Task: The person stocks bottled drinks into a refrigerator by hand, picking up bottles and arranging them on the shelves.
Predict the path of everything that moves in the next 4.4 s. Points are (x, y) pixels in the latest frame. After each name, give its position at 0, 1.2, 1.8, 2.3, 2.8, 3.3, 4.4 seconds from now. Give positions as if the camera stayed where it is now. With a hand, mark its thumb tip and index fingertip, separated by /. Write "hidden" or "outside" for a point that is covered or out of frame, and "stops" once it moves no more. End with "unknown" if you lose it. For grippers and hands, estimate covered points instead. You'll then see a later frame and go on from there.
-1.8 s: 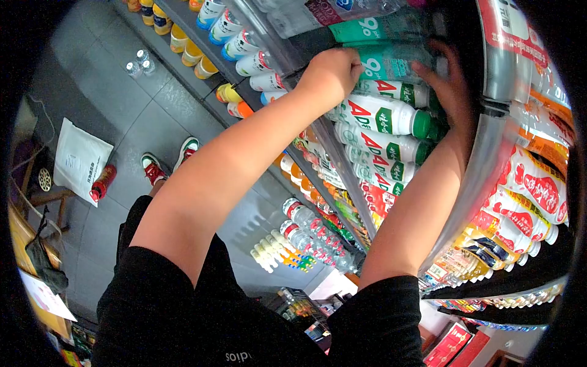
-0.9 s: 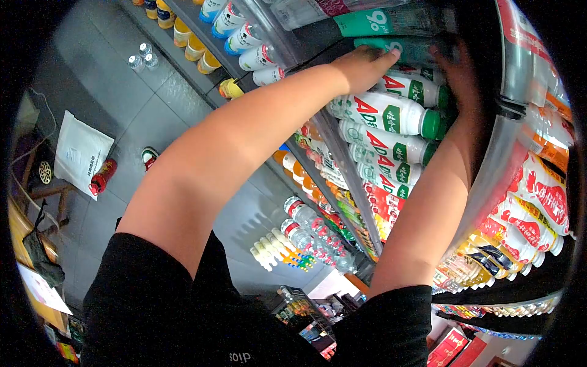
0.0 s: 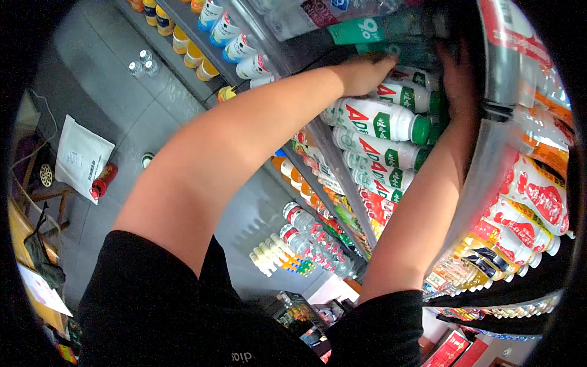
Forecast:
green-label soda water bottle: (408, 53) (396, 59) (393, 58) (393, 59) hidden hidden hidden
green-label soda water bottle: (383, 28) (383, 28) (387, 26) (389, 30) (379, 47) (389, 72) (386, 66)
left hand: (396, 58)/(394, 62) (388, 79)/(381, 56) (378, 74)/(372, 55) (364, 64)/(364, 51) (352, 70)/(335, 30) (367, 81)/(358, 53) (358, 82)/(360, 58)
right hand: (434, 42)/(457, 30) (433, 58)/(438, 42) (422, 25)/(448, 7) (418, 12)/(441, 1) (422, 53)/(430, 30) (432, 74)/(441, 51) (429, 1)/outside

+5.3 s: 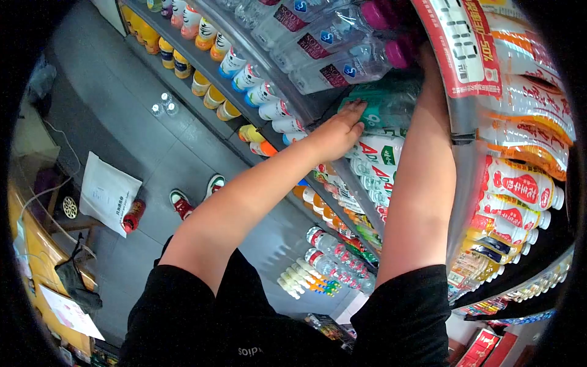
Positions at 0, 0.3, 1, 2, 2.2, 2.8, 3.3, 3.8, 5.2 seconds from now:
green-label soda water bottle: (387, 110) (387, 115) (375, 131) hidden hidden hidden hidden hidden hidden
green-label soda water bottle: hidden hidden (378, 106) (382, 123) (390, 134) (385, 127) (383, 122) (376, 122) (376, 122)
left hand: (362, 124)/(362, 102) (361, 126)/(363, 103) (322, 124)/(322, 95) (351, 134)/(353, 92) (354, 142)/(358, 99) (346, 137)/(352, 104) (376, 98)/(369, 94) (380, 77)/(377, 84) (384, 101)/(384, 92)
right hand: (415, 34)/(427, 22) (408, 46)/(421, 34) (399, 113)/(410, 92) (403, 133)/(416, 112) (413, 150)/(431, 131) (412, 136)/(425, 122) (333, 216)/(340, 210) (270, 264)/(273, 255) (272, 266)/(271, 258)

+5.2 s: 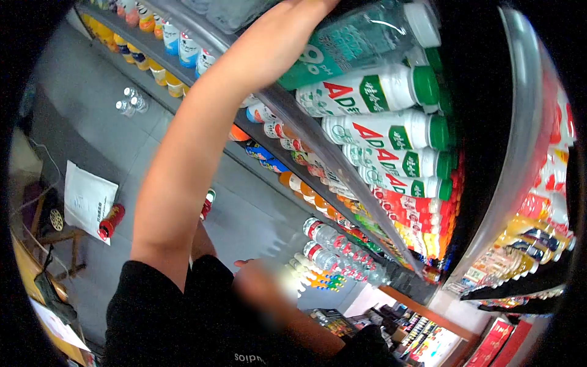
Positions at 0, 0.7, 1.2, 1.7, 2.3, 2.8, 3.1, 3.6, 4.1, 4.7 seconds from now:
pink-capped clear soda water bottle: (237, 11) (237, 11) (237, 11) (237, 11) (237, 11) (237, 11) (237, 11) (237, 11) outside outside
left hand: outside (162, 287)/(160, 281) (136, 294)/(133, 289) (145, 303)/(144, 295) (164, 255)/(163, 245) (137, 208)/(140, 202) (82, 88)/(87, 77) unknown
right hand: (238, 275)/(238, 264) (204, 281)/(210, 275) (187, 301)/(190, 294) (181, 297)/(184, 293) (239, 251)/(242, 239) (179, 224)/(184, 211) (136, 143)/(146, 126) unknown

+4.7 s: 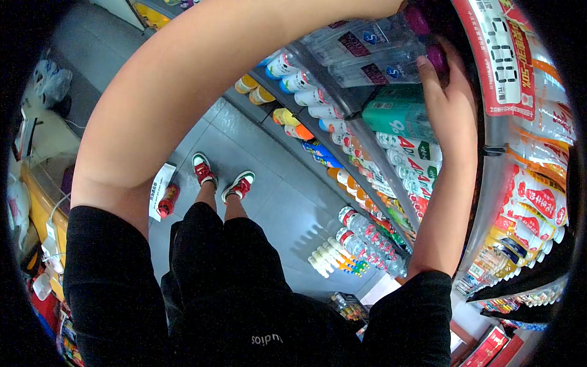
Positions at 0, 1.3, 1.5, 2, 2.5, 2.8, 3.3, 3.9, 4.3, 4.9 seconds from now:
pink-capped clear soda water bottle: (385, 70) (396, 95) (397, 98) (399, 105) stops
pink-capped clear soda water bottle: (365, 40) (382, 66) (385, 71) (386, 75) stops
pink-capped clear soda water bottle: (335, 26) (352, 50) (356, 55) (360, 60) (369, 57) (369, 47) stops
left hand: outside (414, 29)/(409, 14) (420, 37)/(416, 21) (424, 41)/(419, 26) (418, 37)/(402, 13) (374, 3)/outside outside outside outside (475, 6)/outside
right hand: (422, 59)/(438, 39) (430, 72)/(447, 58) unknown

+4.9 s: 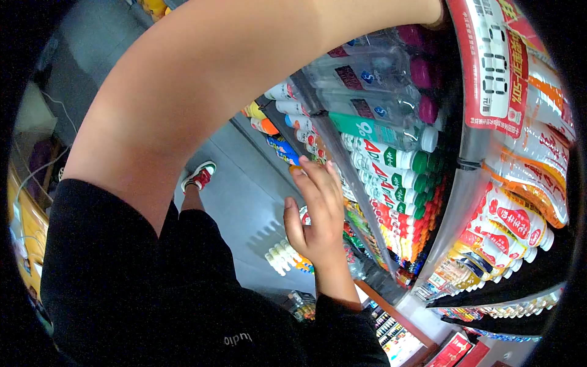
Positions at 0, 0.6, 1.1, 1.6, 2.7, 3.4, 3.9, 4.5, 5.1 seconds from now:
left hand: (474, 18)/(480, 13) (459, 50)/(466, 39) (450, 26)/(459, 16) outside outside outside unknown
right hand: (290, 200)/(295, 174) (282, 213)/(286, 191) (276, 219)/(278, 195) (276, 219)/(280, 196) (272, 221)/(278, 201) (270, 219)/(274, 198) unknown

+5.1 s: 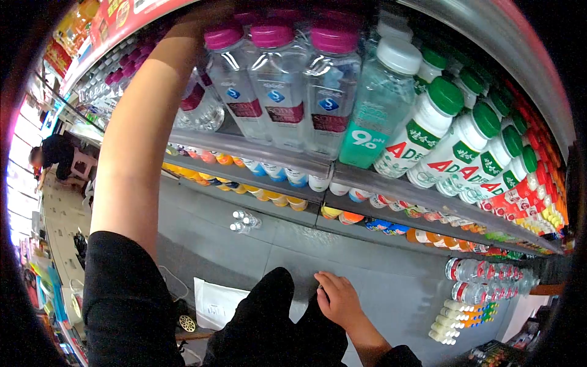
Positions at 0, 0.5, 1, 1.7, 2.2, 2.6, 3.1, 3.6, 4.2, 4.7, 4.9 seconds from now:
pink-capped clear soda water bottle: hidden hidden hidden hidden hidden (247, 28) (270, 19) (275, 15) hidden hidden hidden
left hand: outside outside (252, 23)/(263, 19) (249, 36)/(268, 33) (257, 27)/(280, 28) (250, 27)/(282, 26) (261, 22)/(279, 21) (264, 21)/(284, 23) unknown
right hand: (319, 291)/(318, 276) (319, 273)/(317, 260) (327, 256)/(327, 244) (333, 266)/(337, 259) stops

